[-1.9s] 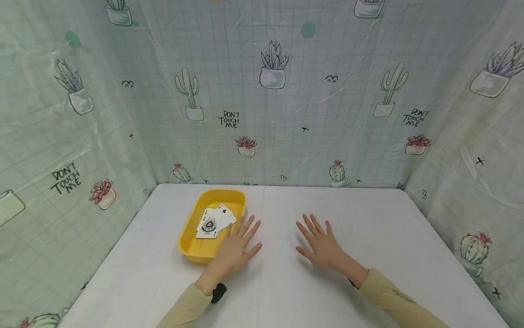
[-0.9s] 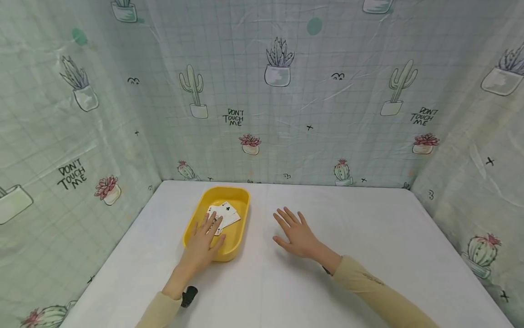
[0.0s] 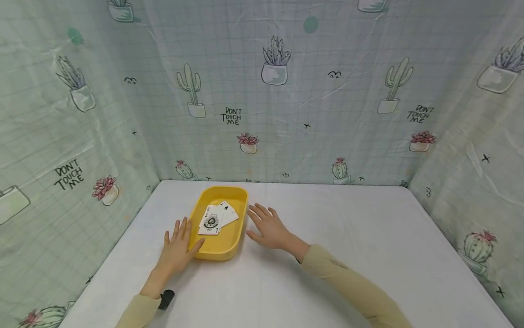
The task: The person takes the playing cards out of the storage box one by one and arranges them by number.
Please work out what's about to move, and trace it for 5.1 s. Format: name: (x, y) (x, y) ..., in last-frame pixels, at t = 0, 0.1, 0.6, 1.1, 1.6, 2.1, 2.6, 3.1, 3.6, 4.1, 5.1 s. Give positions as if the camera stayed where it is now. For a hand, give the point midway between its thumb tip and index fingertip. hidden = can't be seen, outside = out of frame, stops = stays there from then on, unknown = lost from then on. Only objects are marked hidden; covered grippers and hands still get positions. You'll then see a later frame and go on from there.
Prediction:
ace of spades playing card: (211, 221) (211, 221) (211, 221) (211, 221) (211, 221) (211, 223) (211, 221) (211, 223) (213, 222) (213, 223) (220, 214)
right hand: (245, 222) (242, 221) (229, 220) (221, 220) (212, 223) (208, 228) (207, 228) (207, 227) (208, 225) (208, 227) (216, 216)

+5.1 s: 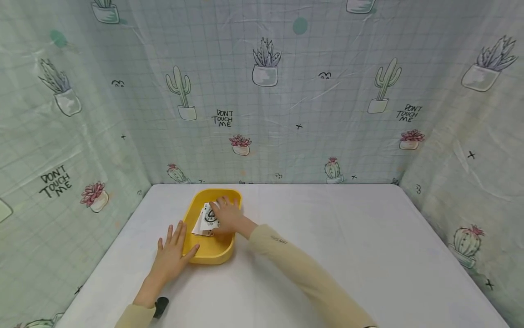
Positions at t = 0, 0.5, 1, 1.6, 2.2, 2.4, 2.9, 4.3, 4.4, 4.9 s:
ace of spades playing card: (212, 216) (216, 213) (227, 212) (244, 208) (258, 209) (263, 209) (274, 211) stops
right hand: (208, 218) (213, 215) (224, 214) (242, 210) (256, 211) (261, 211) (271, 212) stops

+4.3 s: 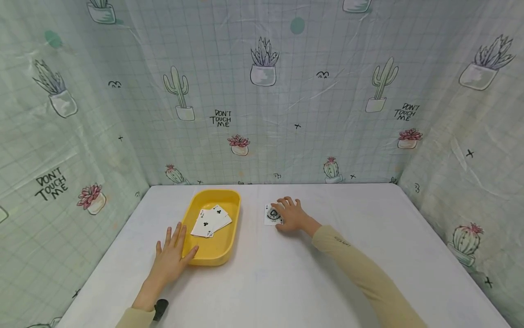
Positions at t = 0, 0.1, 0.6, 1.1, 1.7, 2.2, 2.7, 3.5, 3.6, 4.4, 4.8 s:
right hand: (272, 215) (272, 215) (271, 214) (266, 211) (256, 209) (241, 209) (221, 215) (207, 226) (206, 226) stops

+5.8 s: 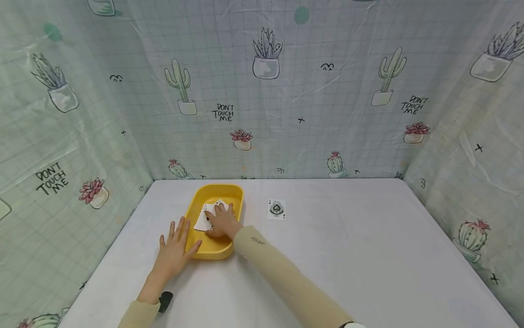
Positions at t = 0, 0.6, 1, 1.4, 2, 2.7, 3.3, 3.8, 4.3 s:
ace of clubs playing card: (209, 218) (209, 218) (207, 219) (208, 218) (212, 216) (217, 214) (227, 210) (241, 206) (257, 205)

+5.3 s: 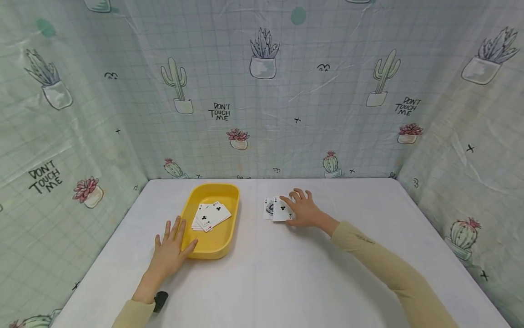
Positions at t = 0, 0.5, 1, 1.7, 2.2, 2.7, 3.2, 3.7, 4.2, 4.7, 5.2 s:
ace of clubs playing card: (282, 209) (292, 208) stops
right hand: (281, 210) (291, 209) (293, 211) (294, 211) (293, 210) (286, 207) (277, 206) (263, 205) (246, 207) (229, 208) (212, 215)

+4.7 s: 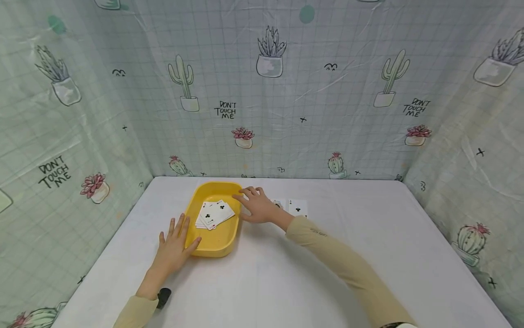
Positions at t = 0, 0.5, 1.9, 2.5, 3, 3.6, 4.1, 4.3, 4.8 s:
right hand: (233, 206) (216, 213) (206, 214) (204, 215) (205, 215) (205, 214) (205, 216) (206, 217) (208, 211)

